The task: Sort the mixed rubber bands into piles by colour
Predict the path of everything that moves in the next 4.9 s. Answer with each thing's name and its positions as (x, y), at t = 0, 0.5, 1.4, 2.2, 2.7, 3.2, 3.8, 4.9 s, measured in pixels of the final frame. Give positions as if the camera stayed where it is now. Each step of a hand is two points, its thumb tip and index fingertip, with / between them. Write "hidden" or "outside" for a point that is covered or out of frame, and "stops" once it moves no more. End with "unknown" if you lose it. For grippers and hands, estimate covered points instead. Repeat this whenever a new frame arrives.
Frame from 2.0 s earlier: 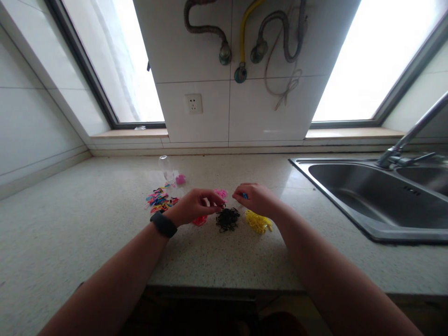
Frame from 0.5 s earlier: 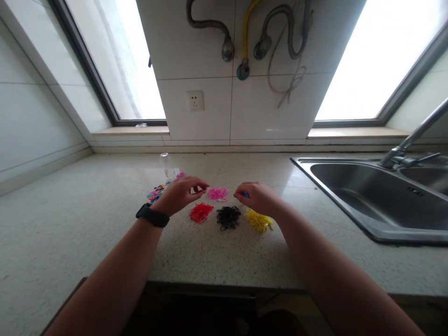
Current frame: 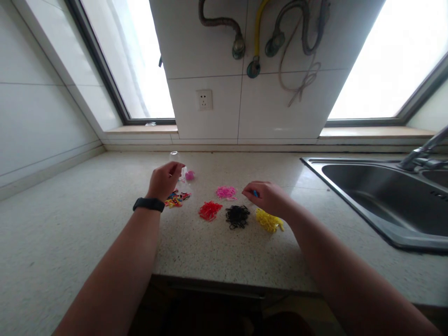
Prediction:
pink rubber band: hidden hidden (193, 193) (248, 176) (246, 180) (245, 182) (245, 184) (242, 186)
left hand: (181, 166)/(184, 167) (171, 161)/(178, 167) (175, 161)/(183, 170) (181, 164)/(187, 173) stops
right hand: (245, 194)/(245, 197) (213, 192)/(210, 192) (196, 190)/(196, 191) (249, 177)/(248, 177) (247, 183)/(246, 182) (248, 184)/(247, 185) (248, 185)/(247, 187) (246, 187)/(244, 188)

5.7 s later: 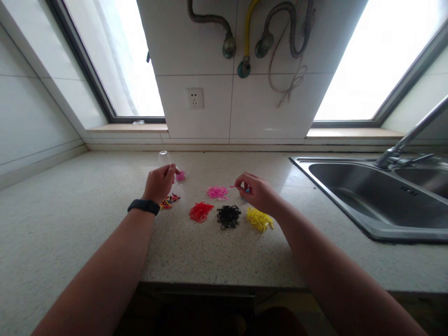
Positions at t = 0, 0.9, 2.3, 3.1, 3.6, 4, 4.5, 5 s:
pink rubber band: (233, 187) (224, 197) hidden hidden hidden hidden hidden hidden
black rubber band: hidden hidden hidden (177, 193) (196, 189) (220, 191) (225, 194) (224, 207)
left hand: (174, 166)/(180, 175) (175, 167)/(181, 175) (172, 191)/(172, 192) (175, 192)/(173, 193) (193, 189)/(192, 191) (216, 192)/(215, 195) (222, 199)/(219, 198) (222, 208)/(220, 207)
right hand: (240, 189)/(237, 189) (233, 201)/(226, 201) (263, 174)/(257, 173) (261, 175)/(256, 175) (259, 176)/(254, 176) (257, 176)/(252, 176) stops

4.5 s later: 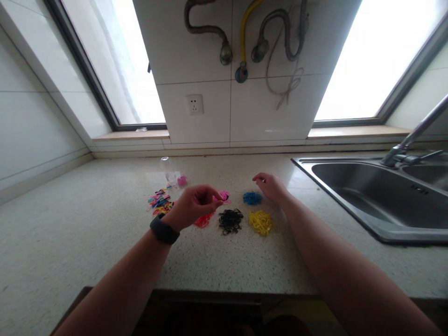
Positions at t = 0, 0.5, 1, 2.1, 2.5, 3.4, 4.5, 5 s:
black rubber band: (226, 199) (226, 212) (222, 216) (218, 213) (221, 215) hidden hidden hidden
left hand: (223, 204)/(220, 202) (224, 212)/(221, 211) (219, 216)/(219, 216) (215, 211)/(215, 211) (216, 216)/(221, 216) (195, 185)/(198, 187) (174, 171)/(179, 175) (174, 170)/(179, 175)
right hand: (258, 180)/(253, 181) (257, 181)/(252, 182) (256, 181)/(251, 182) (256, 182)/(251, 182) (255, 182)/(250, 182) (256, 181)/(251, 182) (184, 199)/(184, 200) (183, 201)/(186, 201)

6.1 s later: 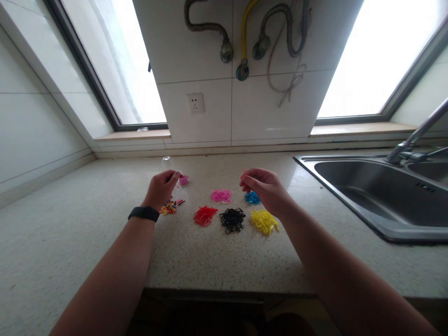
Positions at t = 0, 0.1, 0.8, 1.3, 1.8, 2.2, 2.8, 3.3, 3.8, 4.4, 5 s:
red rubber band: (243, 177) (241, 180) (241, 177) (241, 174) (217, 200) (206, 216) hidden hidden hidden hidden hidden
black rubber band: (181, 203) (181, 203) (181, 203) (181, 203) (181, 203) (181, 203) (181, 203) (181, 203) (182, 201) (184, 198) (204, 188)
left hand: (180, 175)/(183, 178) (181, 175)/(184, 178) (183, 177)/(185, 180) (183, 176)/(186, 180) (184, 176)/(186, 181) (184, 177)/(187, 182) (185, 177)/(187, 182) (185, 181)/(186, 185) (181, 203)/(178, 203) (182, 199)/(181, 200) (203, 191)/(201, 192)
right hand: (243, 178)/(243, 180) (243, 177)/(244, 179) (241, 181)/(246, 180) (240, 179)/(244, 178) (222, 203)/(217, 203) (217, 220)/(207, 220) (221, 207)/(214, 208) (249, 179)/(243, 178) (256, 176)/(251, 176) stops

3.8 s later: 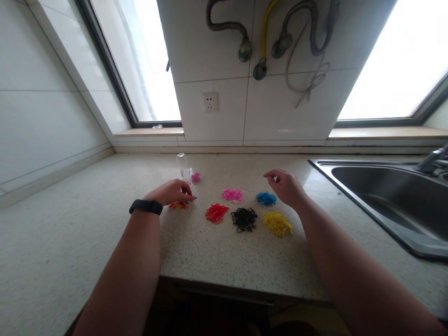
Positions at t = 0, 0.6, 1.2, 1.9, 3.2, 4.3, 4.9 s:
black rubber band: (194, 198) (196, 195) (218, 186) (238, 186) (252, 216) hidden hidden
left hand: (194, 200)/(190, 200) (194, 195)/(193, 197) (217, 189)/(215, 190) (234, 190)/(235, 192) (249, 219)/(252, 219) (193, 168)/(198, 174) (184, 168)/(186, 176)

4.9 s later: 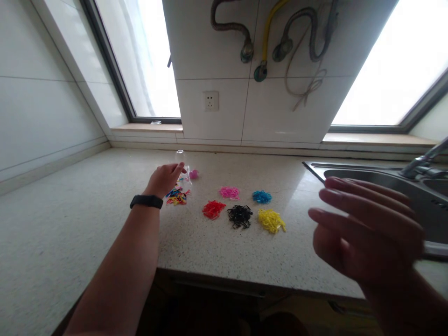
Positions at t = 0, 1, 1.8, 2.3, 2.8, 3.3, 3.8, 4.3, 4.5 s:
red rubber band: hidden (188, 192) (191, 191) (207, 184) (226, 189) stops
left hand: (184, 165)/(186, 173) (189, 192)/(185, 194) (191, 191)/(188, 194) (206, 186)/(202, 188) (226, 191)/(223, 189) stops
right hand: (308, 213)/(306, 210) (289, 177)/(285, 171) (286, 177)/(282, 172) (284, 178)/(279, 173) (280, 179)/(275, 175) (277, 179)/(273, 176) (274, 180)/(270, 178) stops

